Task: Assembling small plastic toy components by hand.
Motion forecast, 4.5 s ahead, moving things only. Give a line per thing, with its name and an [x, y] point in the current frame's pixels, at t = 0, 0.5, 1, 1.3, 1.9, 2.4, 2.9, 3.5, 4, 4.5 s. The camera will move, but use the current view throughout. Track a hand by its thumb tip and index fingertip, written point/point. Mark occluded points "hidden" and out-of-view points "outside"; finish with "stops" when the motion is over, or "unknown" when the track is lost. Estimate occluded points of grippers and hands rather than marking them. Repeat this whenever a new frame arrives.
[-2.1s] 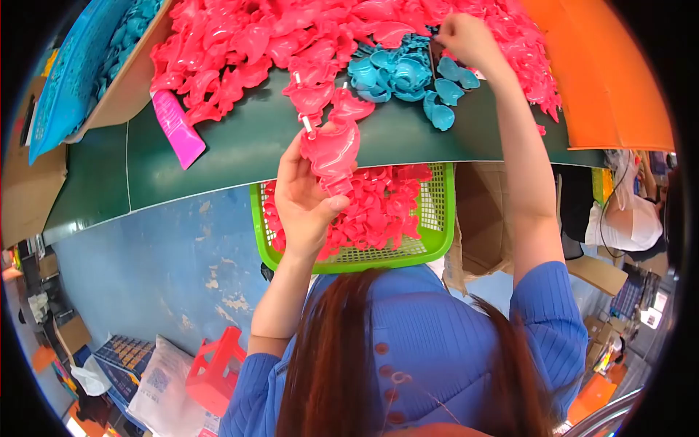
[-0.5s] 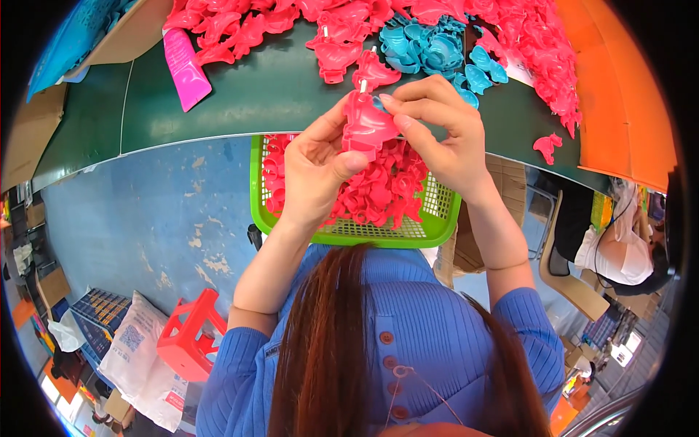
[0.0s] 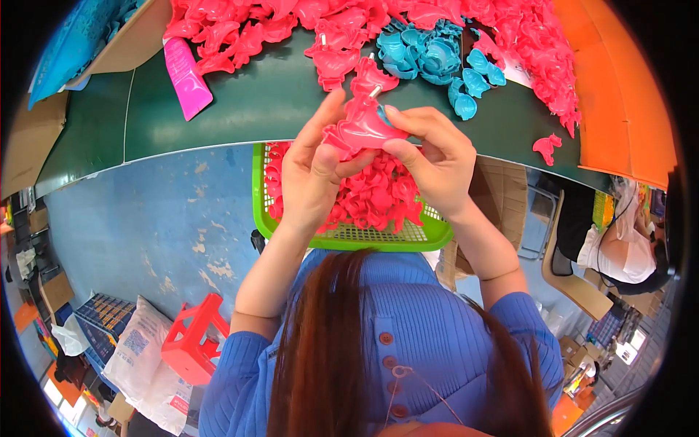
pink toy shell half with metal pin: [363, 128] [319, 123] [381, 126] [380, 118] [350, 131] [354, 135] [353, 134] [349, 134] [350, 138] [344, 126]
small teal toothed insert: [383, 115] [345, 125] [397, 130] [406, 142] [369, 152] [371, 150] [370, 149] [366, 144] [366, 147] [355, 142]
teal curved belly piece: hidden hidden hidden [428, 3] [383, 92] [355, 100] [346, 107] [345, 102] [349, 107] [355, 100]
left hand: [344, 158]/[342, 98] [308, 133]/[301, 95] [371, 126]/[364, 101] [384, 130]/[380, 103] [333, 136]/[343, 106] [329, 121]/[349, 111] [331, 120]/[344, 111] [323, 122]/[335, 111] [328, 126]/[344, 110] [318, 116]/[313, 88]
right hand: [387, 148]/[383, 120] [400, 107]/[387, 89] [421, 26]/[420, 22] outside [408, 76]/[403, 41] [380, 91]/[370, 83] [367, 99]/[354, 90] [372, 106]/[358, 87] [374, 116]/[366, 96] [377, 114]/[367, 91]

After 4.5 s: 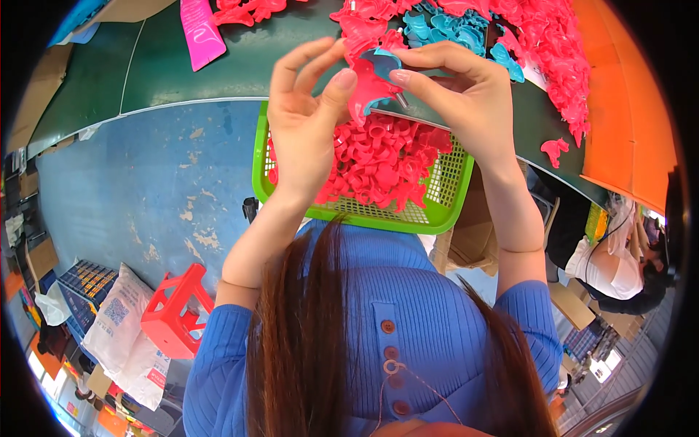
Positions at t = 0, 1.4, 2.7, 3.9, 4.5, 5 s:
pink toy shell half with metal pin: [367, 87] [220, 97] [425, 108] [435, 110] [413, 104] [414, 95]
small teal toothed insert: [377, 105] [215, 114] [407, 107] [409, 104] [394, 90] hidden
teal curved belly piece: [382, 63] [248, 89] [441, 136] hidden [426, 125] [407, 116]
pink toy shell half: hidden outside [516, 112] [435, 115] [416, 100] [412, 133]
left hand: [343, 72]/[339, 46] [262, 104]/[210, 74] [430, 155]/[415, 83] [420, 152]/[404, 75] [404, 126]/[393, 80] [405, 143]/[393, 79]
right hand: [404, 80]/[396, 56] outside [502, 136]/[526, 95] [433, 146]/[437, 92] [407, 153]/[422, 75] [412, 152]/[433, 91]

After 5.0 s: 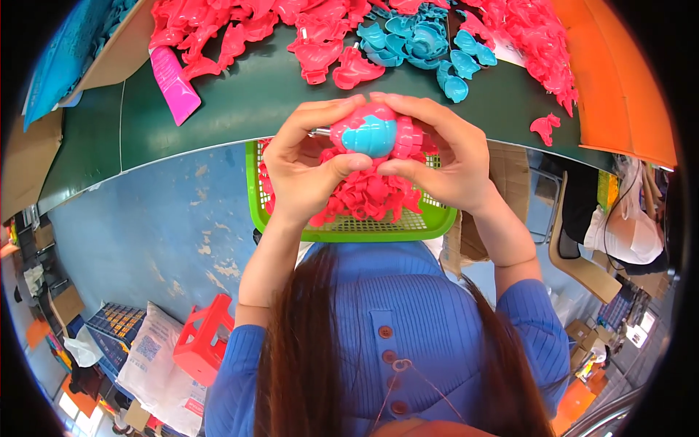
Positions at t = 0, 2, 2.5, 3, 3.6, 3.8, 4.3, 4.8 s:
pink toy shell half with metal pin: [371, 115] [367, 120] [350, 150] [355, 159] [303, 134] [297, 137] [326, 136] [345, 168]
teal curved belly piece: [369, 137] [400, 117] [352, 150] [348, 162] [286, 131] [280, 135] [303, 139] [335, 164]
pink toy shell half: [377, 153] [370, 130] [344, 167] [348, 178] [308, 147] [302, 150] [332, 148] [353, 182]
small pink plastic ring: hidden hidden hidden hidden hidden hidden [368, 121] [362, 153]
left hand: [372, 164]/[347, 105] [367, 144]/[345, 111] [365, 183]/[350, 122] [369, 190]/[351, 136] [292, 146]/[293, 113] [281, 148]/[283, 115] [308, 156]/[312, 115] [351, 193]/[333, 134]
right hand: [384, 169]/[388, 107] [381, 154]/[376, 87] [371, 182]/[360, 135] [375, 184]/[367, 142] [359, 180]/[359, 173] [351, 176]/[358, 169] [373, 144]/[371, 103] [380, 163]/[365, 135]

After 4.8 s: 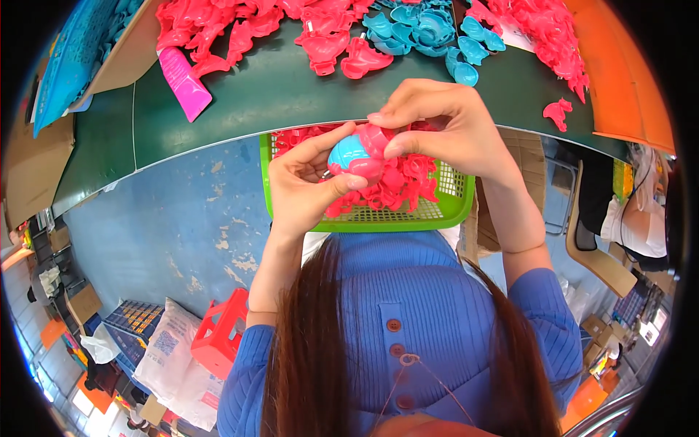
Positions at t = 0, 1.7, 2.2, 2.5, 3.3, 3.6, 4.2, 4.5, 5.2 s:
pink toy shell half: [558, 113] [558, 113] [554, 111] [435, 106] [355, 101] [373, 108] [373, 110] [371, 114] [365, 123]
small metal pin: hidden hidden hidden hidden hidden [412, 88] [409, 99] [406, 103] [401, 110]
left hand: [365, 181]/[345, 123] [593, 284]/[612, 234] [403, 148]/[429, 118] [442, 97]/[445, 83] [335, 90]/[358, 67] [353, 103]/[372, 79] [364, 112]/[373, 78] [369, 123]/[371, 88] [348, 123]/[362, 99]
right hand: [392, 150]/[375, 121] [454, 182]/[452, 187] [553, 110]/[557, 108] [496, 82]/[489, 69] [521, 43]/[518, 37] [424, 105]/[422, 85] [422, 104]/[414, 90] [418, 113]/[418, 106] [428, 90]/[422, 80]

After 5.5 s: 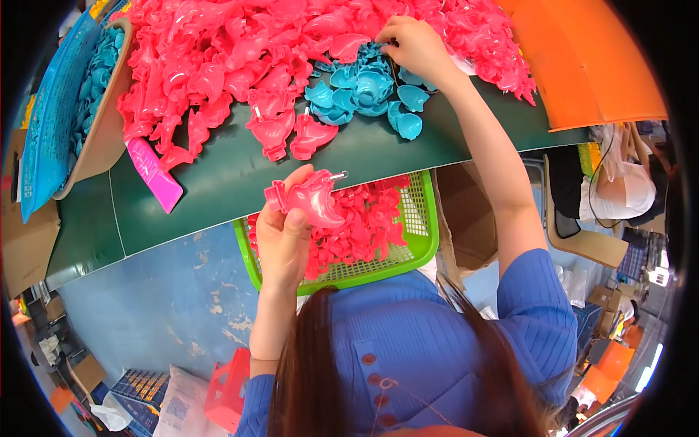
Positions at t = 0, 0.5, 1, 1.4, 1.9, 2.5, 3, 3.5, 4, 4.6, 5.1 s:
pink toy shell half: [308, 199] [292, 198] [289, 198] [284, 208] [280, 209] [295, 193] [303, 190] [313, 192] [304, 200] stops
small metal pin: [339, 176] [309, 160] [291, 157] [291, 158] [291, 157] [312, 151] [336, 168] hidden hidden hidden hidden
small teal toothed insert: hidden hidden [309, 168] [307, 171] [305, 174] [319, 174] [329, 192] [346, 196] [337, 199] stops
teal curved belly piece: [410, 126] [410, 126] [410, 126] [410, 126] [410, 126] [410, 126] [410, 126] [317, 160] [310, 163] [308, 163] [304, 161]
left hand: [297, 211]/[301, 172] [309, 212]/[279, 164] [332, 204]/[271, 165] [334, 204]/[275, 167] [328, 198]/[277, 166] [326, 205]/[274, 160] [291, 196]/[298, 158] [311, 188]/[314, 164] [303, 187]/[309, 175] stops
right hand: [386, 45]/[383, 40] [395, 34]/[391, 28] [327, 172]/[322, 158] [328, 179]/[320, 170] [334, 186]/[318, 178] [350, 199]/[335, 183] [421, 121]/[419, 111] [338, 154]/[329, 145] [327, 158]/[317, 152] [326, 157]/[318, 149] [322, 157]/[312, 154]

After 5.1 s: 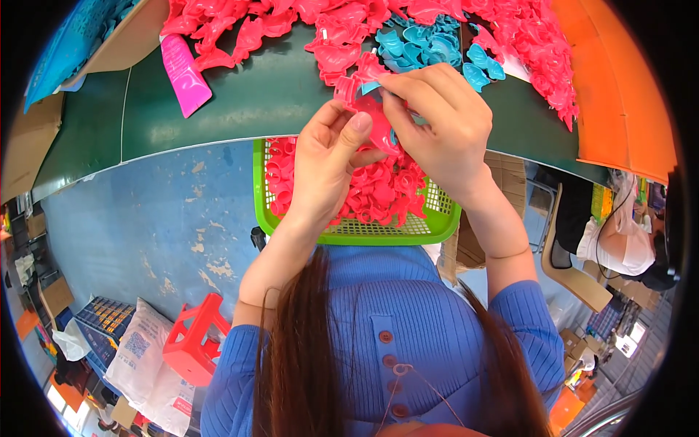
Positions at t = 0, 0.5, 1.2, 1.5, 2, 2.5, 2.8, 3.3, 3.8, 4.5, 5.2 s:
pink toy shell half: [371, 117] [368, 118] [368, 125] [368, 124] [367, 126] [369, 130] [368, 123] [343, 130] [228, 131] [247, 132] [366, 121]
small metal pin: hidden hidden hidden hidden hidden hidden hidden [376, 138] [262, 155] [265, 171] [356, 164]
small teal toothed insert: [393, 138] [391, 135] [392, 139] [391, 142] [389, 142] [389, 142] [381, 138] [360, 138] [234, 148] [240, 153] [346, 133]
teal curved belly piece: [371, 90] [367, 92] [365, 99] [364, 103] [365, 99] [366, 104] [372, 100] [351, 106] [252, 123] [277, 134] [389, 141]
pink toy shell half: hidden hidden hidden hidden hidden hidden hidden hidden hidden [401, 75] [495, 119]
left hand: [362, 115]/[365, 108] [357, 115]/[364, 103] [364, 125]/[364, 106] [362, 121]/[365, 107] [359, 124]/[364, 111] [359, 126]/[363, 111] [359, 117]/[360, 103] [373, 151]/[336, 88] [284, 131]/[224, 105] [296, 153]/[246, 104] [396, 167]/[362, 98]
right hand: [394, 91]/[390, 81] [388, 91]/[386, 79] [385, 100]/[384, 88] [384, 101]/[380, 93] [389, 100]/[387, 92] [385, 105]/[387, 97] [386, 98]/[390, 95] [352, 96]/[363, 100] [249, 102]/[266, 98] [420, 71]/[409, 63] [488, 126]/[502, 107]

